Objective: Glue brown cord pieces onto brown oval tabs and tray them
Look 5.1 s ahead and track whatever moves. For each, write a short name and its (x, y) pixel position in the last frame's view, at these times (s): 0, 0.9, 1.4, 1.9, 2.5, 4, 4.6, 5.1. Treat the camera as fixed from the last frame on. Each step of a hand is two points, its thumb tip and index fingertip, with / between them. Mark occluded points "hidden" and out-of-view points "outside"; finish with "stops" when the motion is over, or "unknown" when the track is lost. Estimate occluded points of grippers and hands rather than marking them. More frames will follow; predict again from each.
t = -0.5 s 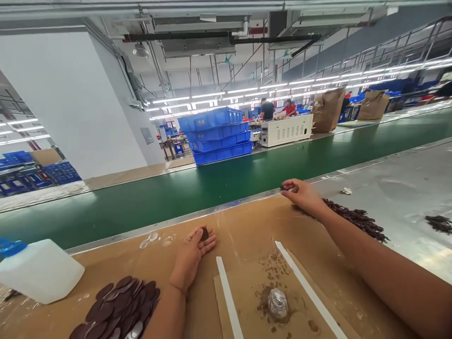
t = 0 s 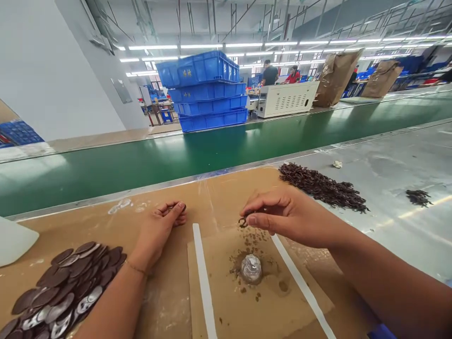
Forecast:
brown oval tab: (182, 207) (177, 202) (184, 203) (187, 202) (223, 224) (224, 230) stops
brown cord piece: (243, 222) (247, 258) (248, 259) (248, 252) (246, 220) (227, 228) stops
left hand: (186, 204)/(183, 206) (189, 206)/(183, 197) (193, 208)/(187, 198) (198, 209)/(189, 194) (224, 235)/(221, 209) (231, 237)/(232, 218) (233, 238)/(232, 219) (231, 236)/(228, 220)
right hand: (247, 224)/(241, 225) (252, 267)/(245, 266) (260, 265)/(251, 267) (255, 256)/(250, 258) (248, 210)/(241, 210) (230, 231)/(228, 231) stops

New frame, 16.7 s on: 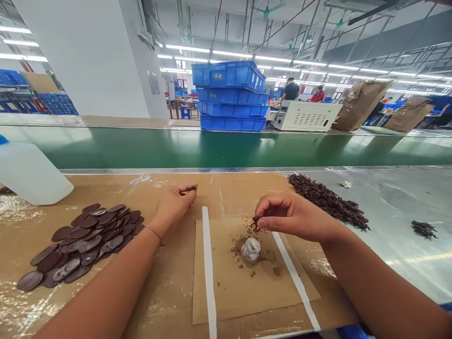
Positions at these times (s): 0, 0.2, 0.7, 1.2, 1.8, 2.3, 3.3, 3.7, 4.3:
brown oval tab: (191, 191) (192, 193) (197, 194) (199, 195) (201, 193) (245, 216) (244, 216) stops
brown cord piece: (256, 223) (252, 235) (249, 240) (251, 239) (255, 230) (263, 215) (247, 214) (246, 215) (244, 212)
left hand: (198, 194)/(199, 189) (200, 200)/(199, 187) (205, 202)/(200, 189) (206, 202)/(202, 189) (208, 200)/(204, 188) (251, 225)/(250, 207) (251, 226)/(248, 207) (254, 224)/(247, 208) (250, 222)/(245, 207)
right hand: (257, 225)/(256, 223) (255, 237)/(255, 236) (252, 243)/(255, 243) (256, 243)/(259, 245) (255, 235)/(260, 235) (259, 214)/(263, 214) (251, 215)/(252, 214) (249, 217)/(252, 216) (247, 215)/(251, 211)

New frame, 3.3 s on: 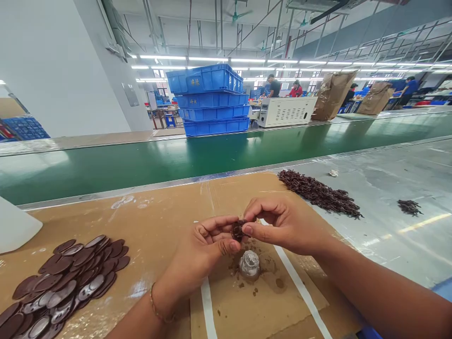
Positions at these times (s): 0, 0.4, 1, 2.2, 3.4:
brown oval tab: (236, 232) (234, 232) (233, 229) (230, 229) (226, 235)
brown cord piece: (239, 229) (238, 229) (236, 227) (233, 224) (230, 232)
left hand: (245, 243)/(240, 219) (247, 241)/(239, 220) (242, 238)/(237, 220) (239, 234)/(238, 224) (226, 233)/(226, 230)
right hand: (243, 230)/(245, 227) (241, 232)/(245, 229) (239, 231)/(243, 224) (237, 225)/(236, 223) (233, 237)/(232, 246)

